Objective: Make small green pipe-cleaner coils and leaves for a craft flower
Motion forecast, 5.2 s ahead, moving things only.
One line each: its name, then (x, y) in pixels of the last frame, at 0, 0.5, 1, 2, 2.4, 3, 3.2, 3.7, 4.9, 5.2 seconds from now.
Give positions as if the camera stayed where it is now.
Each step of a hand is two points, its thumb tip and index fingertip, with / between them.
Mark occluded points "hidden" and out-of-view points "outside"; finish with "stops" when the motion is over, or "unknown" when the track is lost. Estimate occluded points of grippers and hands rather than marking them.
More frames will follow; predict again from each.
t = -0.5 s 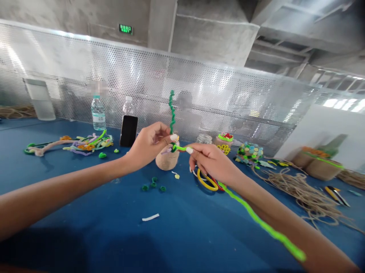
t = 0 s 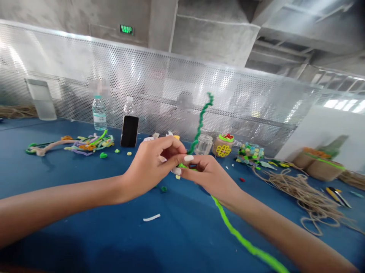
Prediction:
light green pipe cleaner: (227, 221) (232, 220) (211, 264) (168, 254) (189, 260) (176, 240) (179, 231) (210, 246) (185, 206) (184, 187)
dark green pipe cleaner: (201, 123) (195, 152) (182, 137) (131, 142) (132, 142) (128, 142) (126, 133) (137, 161) (146, 187) (149, 183)
lilac pipe-cleaner flower: (169, 161) (170, 176) (167, 175) (159, 172) (151, 184) (152, 174) (159, 178) (160, 185) (158, 182) (163, 176)
left hand: (187, 156)/(184, 159) (178, 152)/(180, 157) (159, 176)/(171, 173) (155, 171)/(156, 171) (152, 168)/(153, 168) (150, 161)/(147, 158) (151, 167)/(150, 164) (142, 164)/(151, 171) (159, 168)/(155, 173) (155, 161)/(152, 165)
right hand: (175, 174)/(179, 177) (183, 176)/(192, 184) (158, 189)/(164, 198) (154, 181)/(156, 172) (156, 193)/(158, 198) (156, 177)/(157, 177) (161, 172)/(165, 170) (155, 184)/(160, 167) (158, 180)/(160, 175) (160, 175)/(163, 170)

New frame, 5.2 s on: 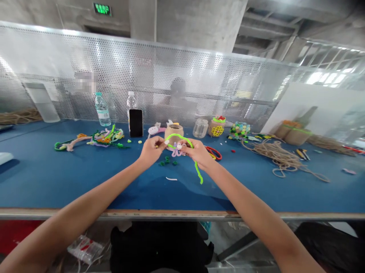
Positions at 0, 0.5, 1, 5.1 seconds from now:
light green pipe cleaner: (193, 155) (187, 153) (186, 151) (142, 154)
dark green pipe cleaner: (167, 158) (166, 159) (167, 159) (140, 170)
lilac pipe-cleaner flower: (177, 149) (178, 153) (178, 153) (122, 127)
left hand: (168, 142)/(167, 145) (167, 142)/(168, 145) (166, 140)/(166, 142) (146, 162)/(144, 143)
right hand: (176, 148)/(176, 147) (171, 154)/(176, 156) (171, 156)/(177, 158) (146, 157)/(143, 157)

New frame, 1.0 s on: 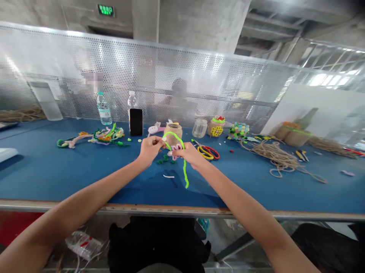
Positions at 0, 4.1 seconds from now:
light green pipe cleaner: (184, 149) (141, 151)
dark green pipe cleaner: (165, 157) (139, 166)
lilac pipe-cleaner flower: (176, 151) (122, 125)
left hand: (165, 138)/(165, 141) (144, 159)/(143, 140)
right hand: (169, 154)/(175, 156) (145, 155)/(142, 155)

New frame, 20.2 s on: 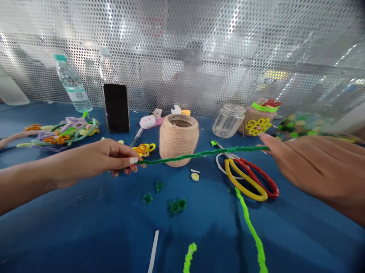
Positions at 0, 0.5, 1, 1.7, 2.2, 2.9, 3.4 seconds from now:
dark green pipe cleaner: (202, 154) (201, 172) (206, 164) (200, 160) (204, 155) (206, 156) (204, 148)
left hand: (136, 161)/(137, 168) (131, 195)/(134, 197) (141, 185)/(129, 197) (136, 172)/(140, 185) (141, 181)/(155, 182) (153, 171)/(166, 174) (122, 137)/(137, 133)

